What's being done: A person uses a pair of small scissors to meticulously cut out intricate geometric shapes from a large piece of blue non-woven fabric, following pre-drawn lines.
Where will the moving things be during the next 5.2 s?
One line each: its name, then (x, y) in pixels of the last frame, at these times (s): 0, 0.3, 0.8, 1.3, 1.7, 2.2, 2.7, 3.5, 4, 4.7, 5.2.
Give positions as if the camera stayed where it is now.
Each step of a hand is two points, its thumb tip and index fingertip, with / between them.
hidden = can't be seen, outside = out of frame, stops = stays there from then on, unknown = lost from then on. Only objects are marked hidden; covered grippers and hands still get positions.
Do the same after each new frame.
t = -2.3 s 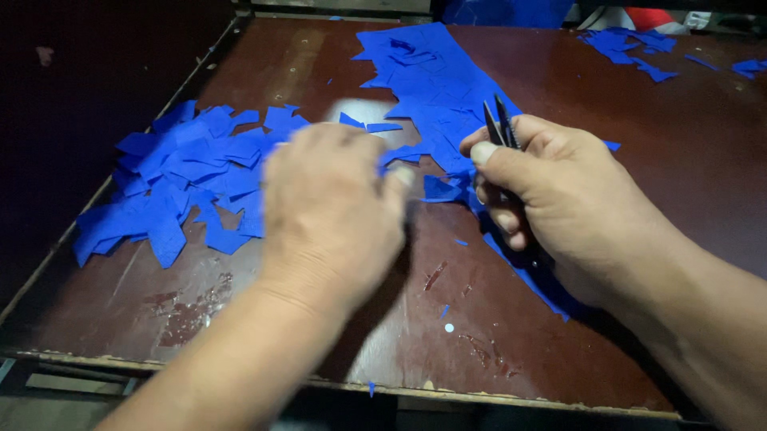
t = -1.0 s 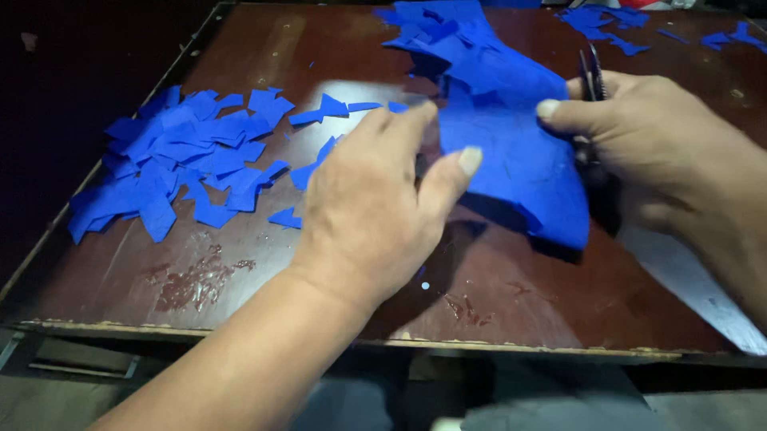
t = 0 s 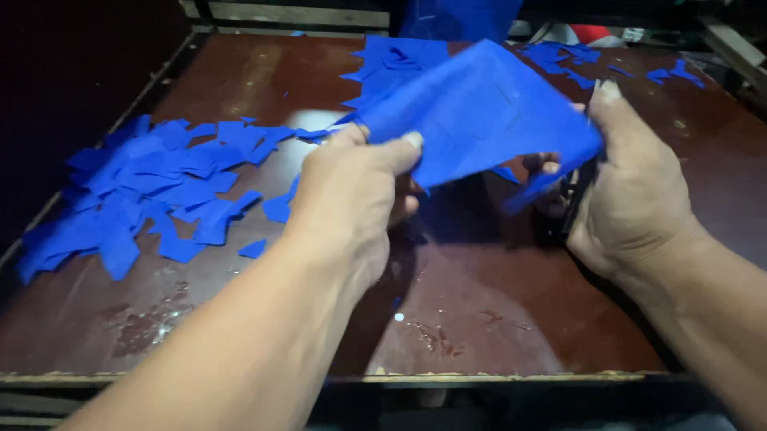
small black scissors: (578, 180) (588, 183) (537, 202) (518, 214) (515, 202) (517, 201) (516, 203) (516, 211) (514, 211) (510, 202) (507, 200)
large blue fabric sheet: (461, 114) (463, 93) (452, 90) (443, 94) (461, 101) (463, 100) (463, 96) (468, 98) (464, 94) (455, 88) (451, 90)
left hand: (420, 140)/(407, 135) (441, 121)/(410, 111) (431, 117)/(405, 121) (433, 116)/(412, 110) (469, 129)/(400, 108) (459, 136)/(431, 131) (461, 140)/(423, 137) (460, 144)/(429, 134) (454, 135)/(427, 126) (475, 108)/(436, 135) (470, 119)/(433, 146)
right hand: (610, 83)/(551, 113) (603, 129)/(577, 135) (535, 156)/(496, 167) (496, 166)/(465, 197) (503, 163)/(497, 205) (502, 154)/(497, 208) (500, 159)/(498, 209) (501, 165)/(481, 191) (500, 164)/(475, 191) (502, 150)/(490, 192) (500, 145)/(489, 194)

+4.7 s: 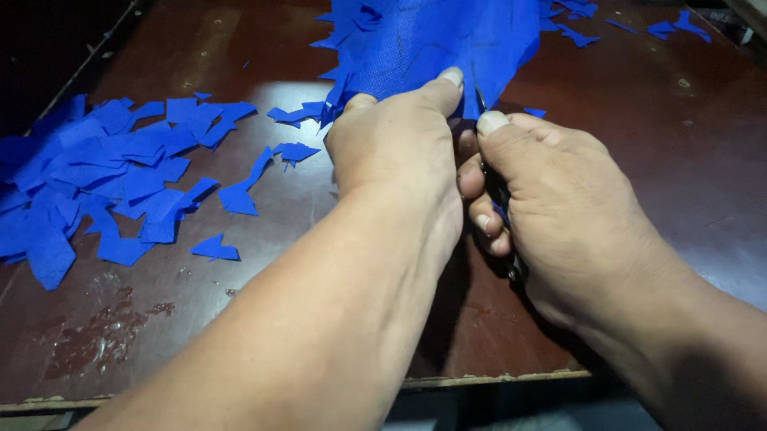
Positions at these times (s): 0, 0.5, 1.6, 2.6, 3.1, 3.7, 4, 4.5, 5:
large blue fabric sheet: (429, 46) (424, 50) (425, 29) (427, 28) (428, 36) (429, 38) (430, 37) (436, 39) (437, 46)
left hand: (453, 70)/(409, 104) (448, 84)/(407, 117) (446, 97)/(399, 114) (447, 86)/(399, 116) (452, 87)/(404, 115) (449, 86)/(402, 106) (451, 86)/(399, 119) (455, 84)/(415, 114) (468, 93)/(426, 123)
right hand: (485, 119)/(472, 169) (483, 113)/(472, 171) (479, 116)/(469, 177) (485, 117)/(458, 152) (480, 114)/(466, 156) (478, 114)/(459, 148) (480, 117)/(477, 163) (482, 115)/(478, 159) (493, 111)/(488, 154)

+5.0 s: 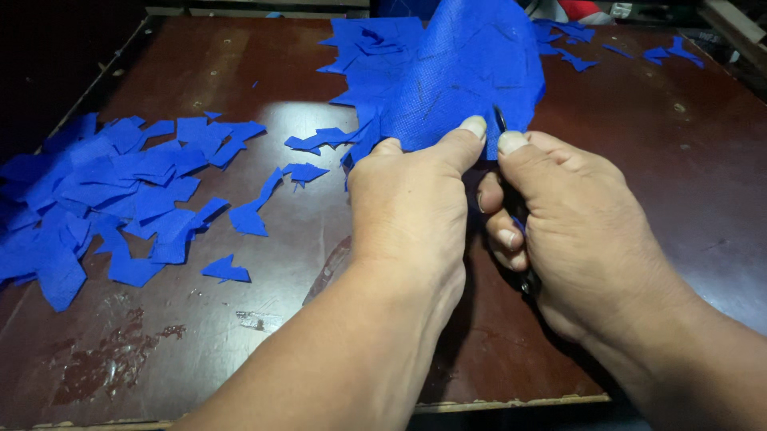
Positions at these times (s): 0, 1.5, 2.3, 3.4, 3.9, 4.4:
small black scissors: (513, 198) (512, 200) (492, 203) (478, 202) stops
large blue fabric sheet: (446, 78) (457, 83) (441, 87) (435, 92) (434, 91) (435, 97)
left hand: (475, 122)/(434, 151) (482, 130)/(437, 148) (415, 112)/(377, 148) (419, 124)/(397, 152) (424, 135)/(411, 145) (421, 116)/(396, 160)
right hand: (499, 139)/(494, 180) (500, 137)/(495, 185) (468, 155)/(435, 192) (457, 152)/(439, 181) (450, 152)/(443, 186) (450, 149)/(453, 207)

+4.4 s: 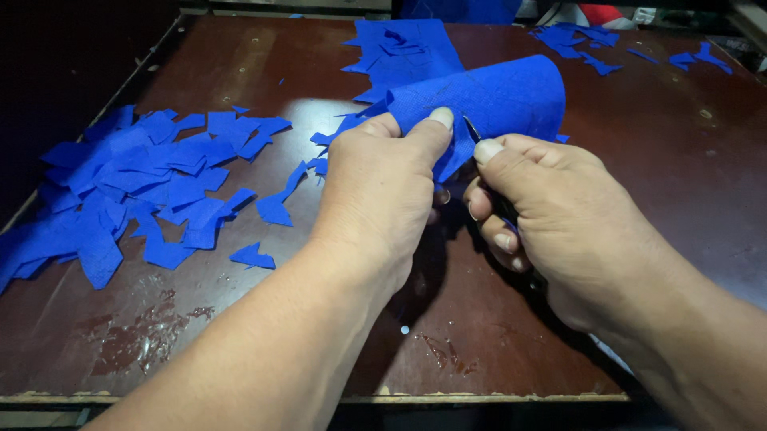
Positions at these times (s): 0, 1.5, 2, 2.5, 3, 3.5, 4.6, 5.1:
small black scissors: (499, 200) (498, 200) (511, 198) (522, 193) (458, 142) (521, 93) (466, 201) (464, 203)
large blue fabric sheet: (465, 93) (467, 100) (446, 109) (423, 112) (424, 110) (475, 131) (474, 112) (474, 112)
left hand: (449, 113)/(424, 154) (457, 126)/(450, 145) (437, 131)/(434, 147) (422, 148)/(395, 155) (413, 159)/(397, 147) (410, 140)/(398, 151) (411, 137)/(385, 158) (413, 137)/(396, 157)
right hand: (477, 145)/(478, 202) (480, 141)/(483, 175) (487, 153)/(459, 193) (486, 143)/(456, 190) (450, 138)/(451, 140) (516, 87)/(505, 102) (440, 155)/(425, 193) (438, 161)/(426, 190)

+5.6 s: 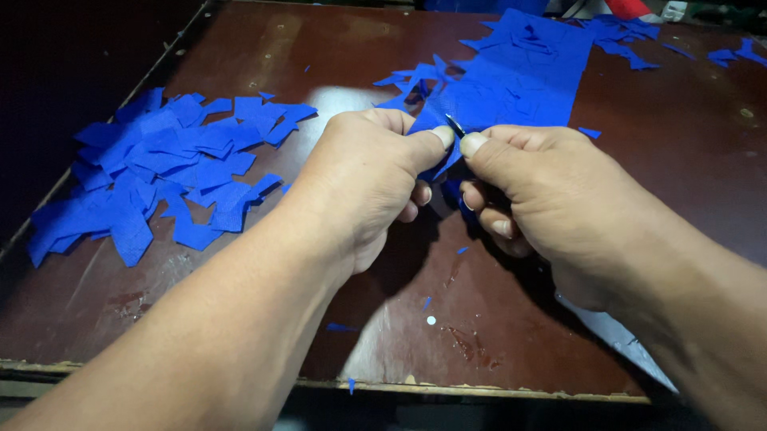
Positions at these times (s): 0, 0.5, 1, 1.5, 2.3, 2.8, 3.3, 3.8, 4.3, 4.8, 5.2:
small black scissors: (489, 189) (488, 188) (485, 182) (485, 184) (483, 181) (537, 148) (511, 134) (502, 163) (510, 186) (503, 189) (503, 189)
small blue fabric cutout: (436, 129) (439, 143) (442, 148) (440, 149) (444, 161) (429, 130) (438, 120) (421, 100) (424, 113) stops
left hand: (452, 132)/(436, 149) (443, 129)/(429, 148) (445, 130)/(424, 153) (447, 130)/(421, 152) (447, 158)/(426, 163) (419, 150)/(420, 129) (462, 135)/(430, 148) (428, 110)/(419, 109) (422, 132)/(426, 117) (436, 122)/(426, 125) (438, 126)/(431, 128)
right hand: (465, 143)/(466, 179) (461, 138)/(472, 176) (460, 131)/(468, 171) (458, 136)/(467, 167) (460, 136)/(466, 172) (513, 81)/(475, 127) (464, 127)/(476, 110) (487, 114)/(458, 130) (487, 137)/(450, 167) (479, 142)/(457, 182) (475, 145)/(456, 181)

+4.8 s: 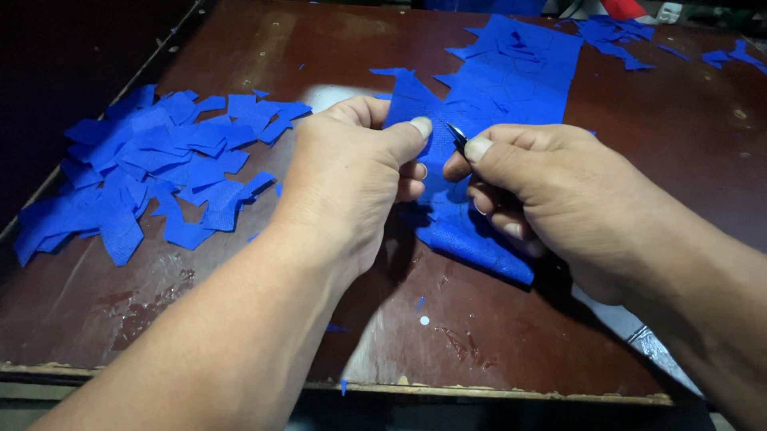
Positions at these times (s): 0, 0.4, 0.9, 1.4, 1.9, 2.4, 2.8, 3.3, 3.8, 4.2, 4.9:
small blue fabric cutout: (422, 114) (423, 115) (423, 116) (424, 115) (414, 115) (427, 111) (410, 105) (432, 110) (422, 106) (436, 114) (445, 117)
left hand: (430, 121)/(420, 124) (432, 125)/(425, 126) (436, 127)/(426, 130) (437, 130)/(430, 134) (421, 131)/(410, 116) (420, 117)/(415, 126) (416, 115)/(405, 115) (440, 129)/(422, 126) (425, 121)/(417, 116) (430, 119)/(422, 123) (437, 118)/(419, 130)
right hand: (473, 141)/(451, 181) (469, 144)/(450, 180) (466, 145)/(450, 179) (467, 153)/(453, 177) (475, 139)/(451, 177) (468, 148)/(441, 187) (467, 143)/(453, 184) (471, 142)/(484, 188) (477, 141)/(450, 180) (468, 150)/(443, 189) (465, 149)/(448, 187)

